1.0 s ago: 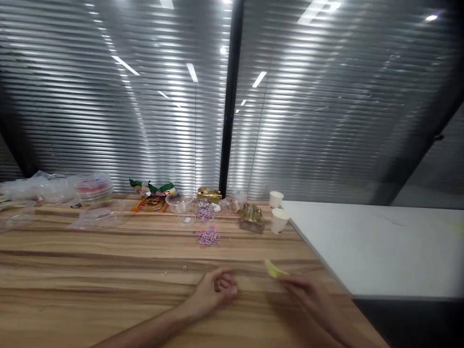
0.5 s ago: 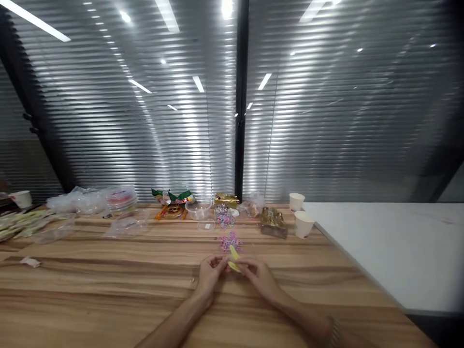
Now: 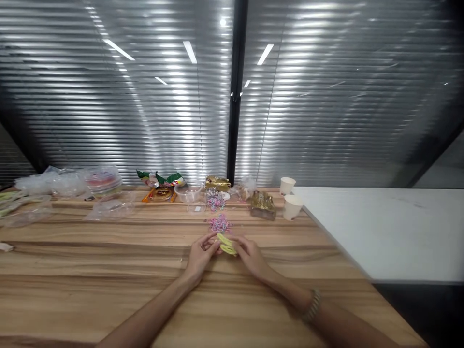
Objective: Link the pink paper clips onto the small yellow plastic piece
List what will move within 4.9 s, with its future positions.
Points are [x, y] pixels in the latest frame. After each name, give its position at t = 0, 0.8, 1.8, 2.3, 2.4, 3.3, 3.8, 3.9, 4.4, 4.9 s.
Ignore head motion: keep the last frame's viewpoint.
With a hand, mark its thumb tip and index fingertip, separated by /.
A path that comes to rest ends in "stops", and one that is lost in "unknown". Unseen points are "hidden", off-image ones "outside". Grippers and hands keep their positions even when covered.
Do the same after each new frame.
small yellow plastic piece: [226, 245] [227, 243] [236, 241] [235, 243] [234, 245] [238, 240] [234, 241] [230, 238] [226, 248] [232, 238]
pink paper clip: hidden hidden [226, 247] [226, 248] [226, 250] [230, 260] [221, 243] [219, 240] [226, 254] hidden
left hand: [222, 241]/[218, 232] [217, 238]/[220, 235] [228, 249]/[227, 246] [229, 251]/[226, 245] [229, 251]/[226, 245] [236, 256]/[237, 262] [224, 242]/[225, 242] [224, 243]/[224, 237] [231, 255]/[231, 247] [231, 250]/[236, 254]
right hand: [233, 243]/[225, 239] [235, 251]/[225, 246] [229, 247]/[225, 239] [228, 249]/[225, 245] [228, 250]/[225, 246] [233, 243]/[230, 244] [229, 246]/[225, 239] [233, 242]/[225, 241] [231, 252]/[226, 256] [237, 238]/[236, 247]

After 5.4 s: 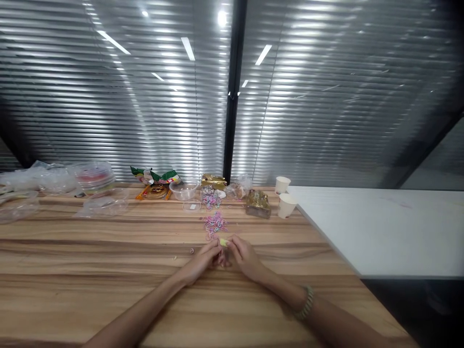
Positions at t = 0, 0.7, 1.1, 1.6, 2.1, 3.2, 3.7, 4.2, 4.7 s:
small yellow plastic piece: [223, 242] hidden hidden [229, 241] [232, 242] [233, 237] [231, 242] stops
left hand: [224, 245]/[224, 255] [219, 245]/[218, 252] [223, 247]/[221, 242] [224, 247]/[220, 251] [224, 249]/[223, 245] [216, 243]/[219, 241] [220, 245]/[222, 242] stops
right hand: [228, 243]/[225, 252] [224, 256]/[223, 257] [225, 252]/[224, 256] [224, 246]/[226, 245] [230, 235]/[229, 242] [223, 242]/[222, 241] [221, 246]/[220, 245] [223, 242]/[220, 241] [223, 243]/[219, 241]

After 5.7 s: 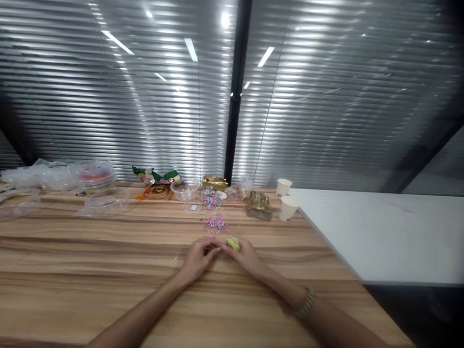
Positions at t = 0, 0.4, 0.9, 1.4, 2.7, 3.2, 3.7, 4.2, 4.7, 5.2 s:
small yellow plastic piece: [233, 244] [233, 244] [236, 239] [230, 238] [224, 249] stops
left hand: [222, 248]/[224, 249] [221, 246]/[222, 250] [228, 250]/[231, 252] [221, 243]/[222, 239] [221, 248]/[224, 246] [223, 249]/[224, 245] [225, 252]/[227, 246] stops

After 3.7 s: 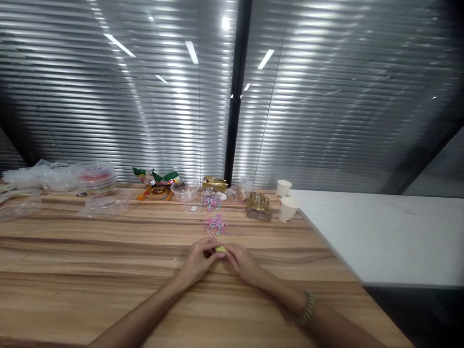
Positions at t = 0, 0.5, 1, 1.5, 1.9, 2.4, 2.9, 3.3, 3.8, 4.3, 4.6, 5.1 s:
small yellow plastic piece: [220, 249] [221, 249] [220, 249] [220, 249] [220, 249] [220, 249] [219, 248] [222, 248] [226, 241] [227, 238] [224, 244] [220, 252]
left hand: [225, 253]/[227, 246] [224, 251]/[228, 247] [224, 251]/[227, 247] [224, 250]/[226, 248] [225, 251]/[226, 249] [224, 251]/[226, 250] [224, 251]/[224, 251] [224, 251]/[225, 249] [224, 248]/[225, 258] [227, 254]/[228, 264] [223, 245]/[222, 259] [221, 244]/[218, 250]
right hand: [224, 251]/[218, 254] [225, 250]/[219, 252] [224, 251]/[220, 254] [224, 251]/[218, 255] [223, 251]/[218, 255] [223, 252]/[218, 255] [223, 252]/[219, 255] [224, 250]/[222, 256] [229, 241]/[229, 251] [231, 239]/[232, 250] [228, 245]/[229, 256] [225, 256]/[220, 258]

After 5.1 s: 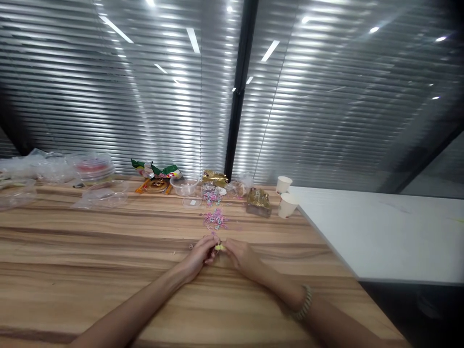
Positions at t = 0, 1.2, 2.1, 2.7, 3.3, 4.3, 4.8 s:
left hand: [221, 240]/[217, 246] [222, 243]/[222, 247] [223, 245]/[221, 247] [222, 247]/[220, 236] [216, 237]/[216, 235] [218, 242]/[217, 247] [218, 241]/[218, 242]
right hand: [225, 252]/[219, 253] [226, 251]/[221, 251] [224, 251]/[222, 251] [224, 250]/[223, 252] [227, 246]/[221, 241] [226, 245]/[221, 247] [227, 243]/[219, 243]

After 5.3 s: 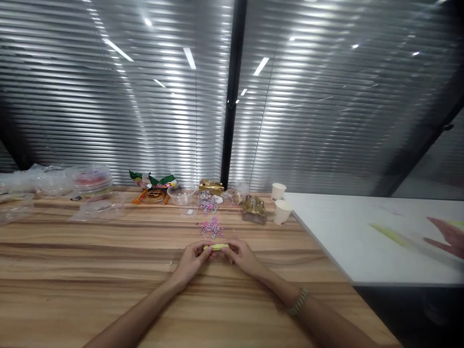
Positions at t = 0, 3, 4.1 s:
small yellow plastic piece: [217, 246] [13, 231] [13, 231]
small yellow plastic piece: [389, 234] [316, 222] [226, 250]
left hand: [214, 248]/[216, 247] [150, 242]/[152, 240] [219, 252]/[219, 258]
right hand: [222, 247]/[217, 250] [322, 232]/[318, 228] [218, 256]/[217, 256]

